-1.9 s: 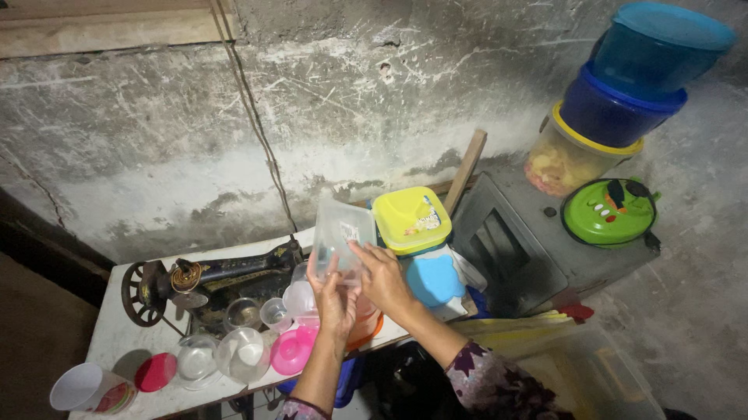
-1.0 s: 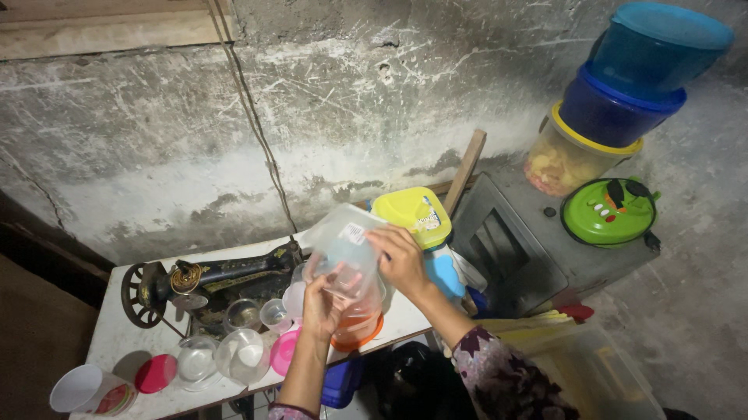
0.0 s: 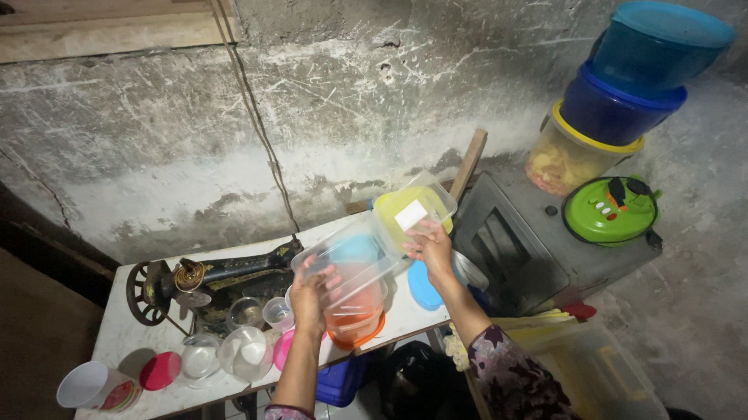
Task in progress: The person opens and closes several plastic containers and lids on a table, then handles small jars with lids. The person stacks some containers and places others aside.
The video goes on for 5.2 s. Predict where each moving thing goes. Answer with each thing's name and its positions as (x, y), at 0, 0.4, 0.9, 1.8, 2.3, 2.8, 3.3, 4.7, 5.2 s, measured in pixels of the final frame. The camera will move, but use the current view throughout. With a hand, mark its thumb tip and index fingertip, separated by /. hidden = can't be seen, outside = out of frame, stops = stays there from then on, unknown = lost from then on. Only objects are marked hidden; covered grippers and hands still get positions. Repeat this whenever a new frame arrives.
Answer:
clear rectangular plastic container: (347, 258) (353, 262) (346, 253) (294, 271) (339, 274) (338, 276) (318, 280) (307, 270) (332, 279)
clear rectangular lid with white label: (414, 212) (411, 212) (405, 214) (366, 230) (392, 217) (340, 264) (344, 258) (330, 282) (333, 276)
left hand: (321, 276)/(314, 255) (325, 278)/(321, 257) (315, 273)/(313, 257) (343, 288)/(361, 283) (301, 272)/(299, 267) (292, 275)/(297, 276) (271, 275)/(275, 275) (263, 270)/(267, 269) (287, 265)/(287, 267)
right hand: (415, 235)/(420, 223) (415, 237)/(419, 223) (417, 234)/(418, 220) (394, 249)/(387, 239) (411, 233)/(411, 222) (356, 281)/(350, 276) (364, 273)/(355, 266) (353, 307)/(345, 300) (372, 262)/(377, 249)

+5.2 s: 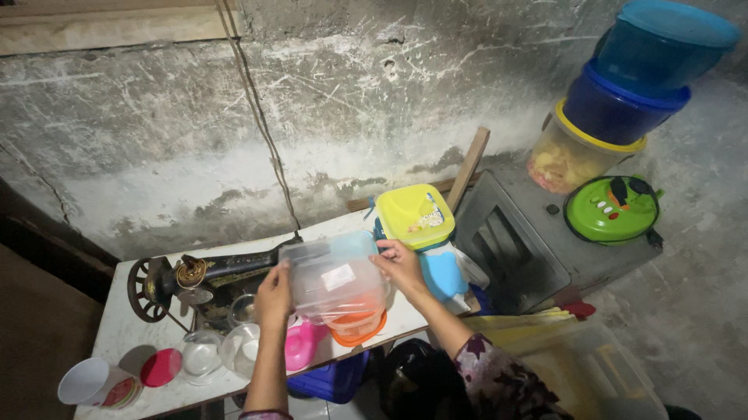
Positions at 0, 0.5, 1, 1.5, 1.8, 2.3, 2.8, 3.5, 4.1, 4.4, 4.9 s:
left hand: (286, 262)/(286, 264) (295, 272)/(290, 273) (294, 276)/(288, 273) (283, 273)/(271, 268) (323, 266)/(321, 255) (424, 289)/(419, 284) (418, 295)/(408, 292) (418, 302)/(414, 299) (420, 303)/(420, 303) (426, 305)/(408, 299) (454, 314)/(421, 291)
right hand: (372, 259)/(377, 246) (375, 260)/(373, 252) (375, 255)/(376, 252) (405, 250)/(402, 254) (434, 259)/(432, 258) (460, 267)/(461, 265) (452, 281)/(454, 275) (461, 276)/(457, 266) (449, 268)/(445, 262) (447, 269)/(451, 261) (439, 280)/(444, 261)

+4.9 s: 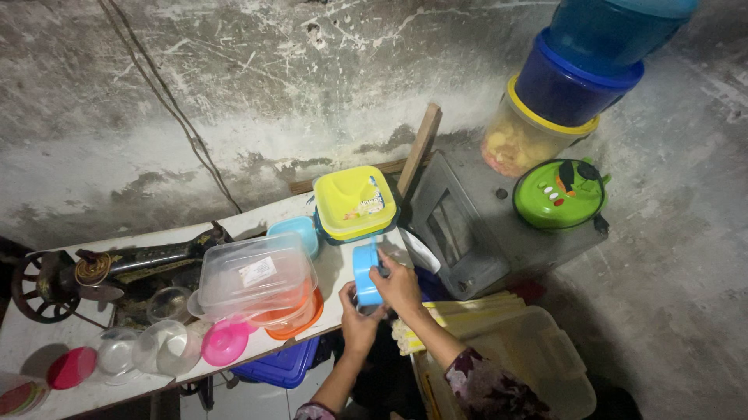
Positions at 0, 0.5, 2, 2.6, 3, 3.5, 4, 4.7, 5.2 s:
blue bear-shaped lid: (376, 272) (363, 273) (379, 263) (403, 266) (395, 279) (384, 265) (398, 271) (396, 276) (392, 285)
left hand: (389, 305)/(356, 282) (345, 270)/(357, 268) (361, 282)/(346, 268) (341, 282)/(346, 279) (338, 283)/(341, 278) (338, 284)/(333, 276) (332, 288)/(337, 285) (358, 291)/(377, 289) (362, 289)/(384, 291)
right hand: (372, 271)/(380, 250) (370, 289)/(365, 266) (380, 277)/(378, 251) (417, 249)/(415, 246) (398, 272)/(395, 267) (397, 278)/(396, 271) (419, 265)/(418, 259) (410, 277)/(410, 271) (398, 280)/(397, 276)

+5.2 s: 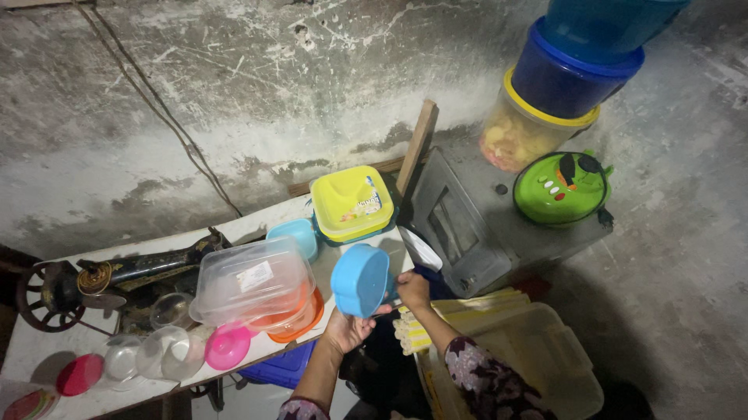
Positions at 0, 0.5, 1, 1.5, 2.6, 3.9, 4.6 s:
blue bear-shaped container: (360, 280) (371, 278) (375, 280) (376, 277) (370, 284) (373, 283) (366, 283)
blue bear-shaped lid: (392, 286) (379, 275) (375, 277) (375, 274) (372, 281) (375, 272) (366, 281)
left hand: (360, 291)/(382, 293) (349, 288)/(355, 280) (350, 281)/(347, 269) (345, 281)/(350, 277) (327, 276)/(341, 271) (334, 279)/(340, 271) (339, 291)/(341, 289)
right hand: (398, 280)/(397, 277) (400, 253)/(393, 260) (396, 260)/(395, 254) (400, 258)/(394, 251) (392, 293)/(386, 261) (403, 293)/(399, 260) (385, 268)/(386, 279)

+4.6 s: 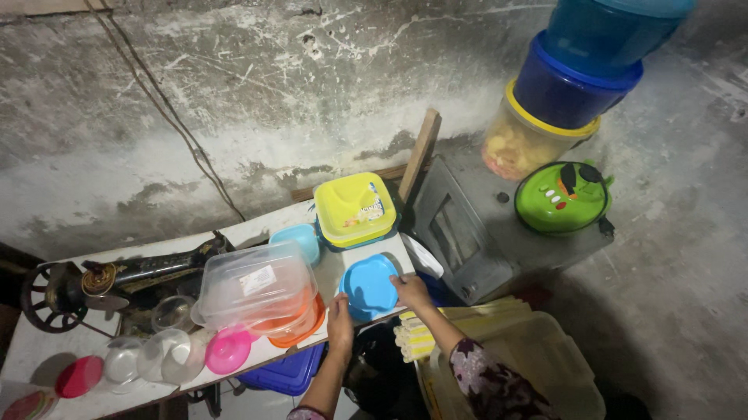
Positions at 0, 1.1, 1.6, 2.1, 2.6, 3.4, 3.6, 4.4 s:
yellow divided lunch box: (355, 211) (355, 211) (356, 207) (361, 211) (370, 224) (376, 237) (379, 244) (389, 261)
clear square lid with cartoon print: (356, 207) (356, 207) (357, 203) (362, 207) (371, 222) (378, 235) (381, 243) hidden
left hand: (343, 296)/(345, 294) (351, 284)/(341, 279) (333, 240)/(337, 233) (331, 247)/(335, 244) (348, 250)/(346, 243) (354, 264)/(341, 249) (356, 270)/(349, 250) (357, 284)/(352, 256)
right hand: (388, 274)/(390, 285) (388, 222)/(392, 228) (384, 215)/(386, 223) (392, 223)/(393, 231) (413, 237)/(408, 235) (421, 249)/(414, 246) (420, 257)/(414, 251) (422, 228)/(404, 239)

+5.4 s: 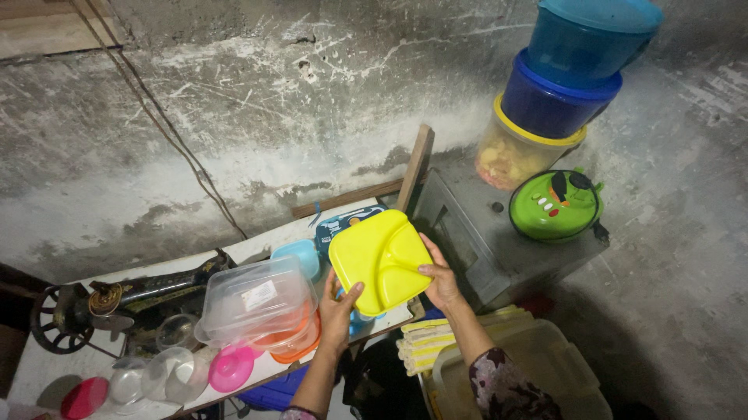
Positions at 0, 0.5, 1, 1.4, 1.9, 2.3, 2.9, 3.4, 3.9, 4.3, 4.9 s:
yellow divided lunch box: (381, 261) (377, 261) (374, 266) (373, 282) (377, 285) (379, 279) (368, 278) (365, 275) (358, 275) (357, 279) (364, 280)
clear square lid with cartoon print: hidden hidden hidden (374, 262) (378, 273) (382, 272) (372, 269) (371, 265) (373, 264) (375, 259) (383, 239)
left hand: (359, 286)/(337, 266) (352, 286)/(333, 267) (350, 301)/(342, 276) (318, 289)/(346, 275) (345, 292)/(331, 273) (356, 298)/(337, 274) (345, 291)/(348, 276) (362, 304)/(360, 281) (377, 301)/(362, 276) (379, 303)/(363, 277) (367, 302)/(361, 280)
right hand: (420, 268)/(419, 236) (414, 264)/(412, 233) (414, 276)/(408, 241) (414, 286)/(410, 255) (427, 264)/(415, 249) (359, 316)/(360, 278) (360, 306)/(356, 278) (356, 294)/(355, 268) (349, 275)/(359, 250) (362, 262)/(362, 242) (397, 242)/(390, 227)

